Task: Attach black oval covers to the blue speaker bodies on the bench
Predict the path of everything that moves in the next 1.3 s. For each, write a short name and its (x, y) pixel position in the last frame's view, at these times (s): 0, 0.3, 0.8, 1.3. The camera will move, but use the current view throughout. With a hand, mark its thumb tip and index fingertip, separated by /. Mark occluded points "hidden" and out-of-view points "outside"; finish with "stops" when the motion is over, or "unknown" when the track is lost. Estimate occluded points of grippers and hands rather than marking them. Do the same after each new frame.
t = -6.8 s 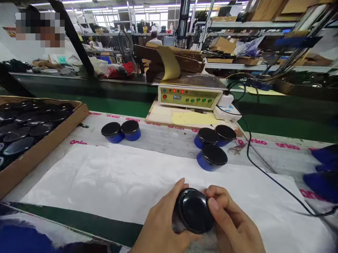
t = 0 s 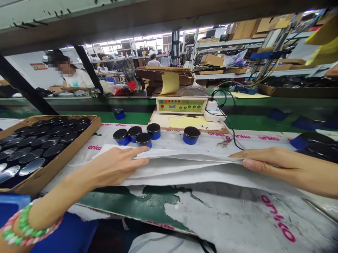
white backing paper sheets: (185, 169) (185, 178) (179, 173) (157, 115)
left hand: (132, 163)/(143, 162) (130, 178)/(136, 175) (132, 173)/(129, 178) (97, 98)/(60, 17)
right hand: (239, 160)/(230, 169) (241, 158)/(226, 155) (220, 200)/(212, 170) unknown

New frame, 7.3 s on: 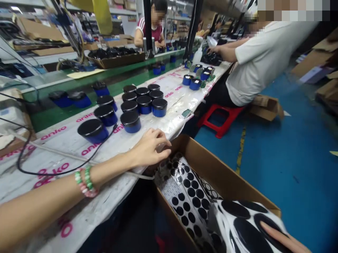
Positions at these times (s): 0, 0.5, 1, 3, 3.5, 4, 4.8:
sheets of black oval covers: (248, 226) outside hidden hidden hidden hidden hidden

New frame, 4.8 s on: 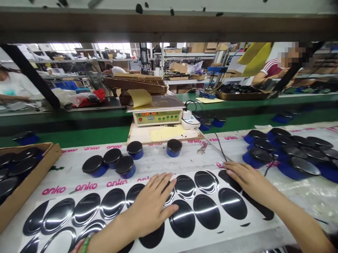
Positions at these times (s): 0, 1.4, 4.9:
blue speaker with black top: (174, 148) (171, 160) hidden
sheets of black oval covers: (153, 211) (205, 191) (205, 191)
blue speaker with black top: (219, 122) (219, 122) (261, 135)
left hand: (178, 208)/(178, 181) (175, 170)/(172, 156) unknown
right hand: (228, 172)/(222, 168) (172, 165)/(163, 152) (238, 137)/(238, 130)

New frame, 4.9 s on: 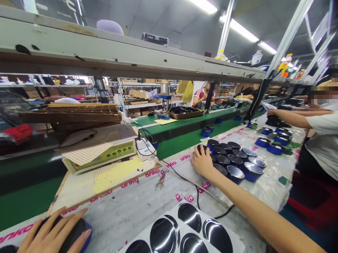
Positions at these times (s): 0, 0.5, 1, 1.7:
blue speaker with black top: hidden (73, 238) (63, 246) (63, 246)
blue speaker with black top: (154, 143) (152, 143) (154, 154) (163, 195)
right hand: (187, 158)/(186, 150) (155, 145)/(156, 141) unknown

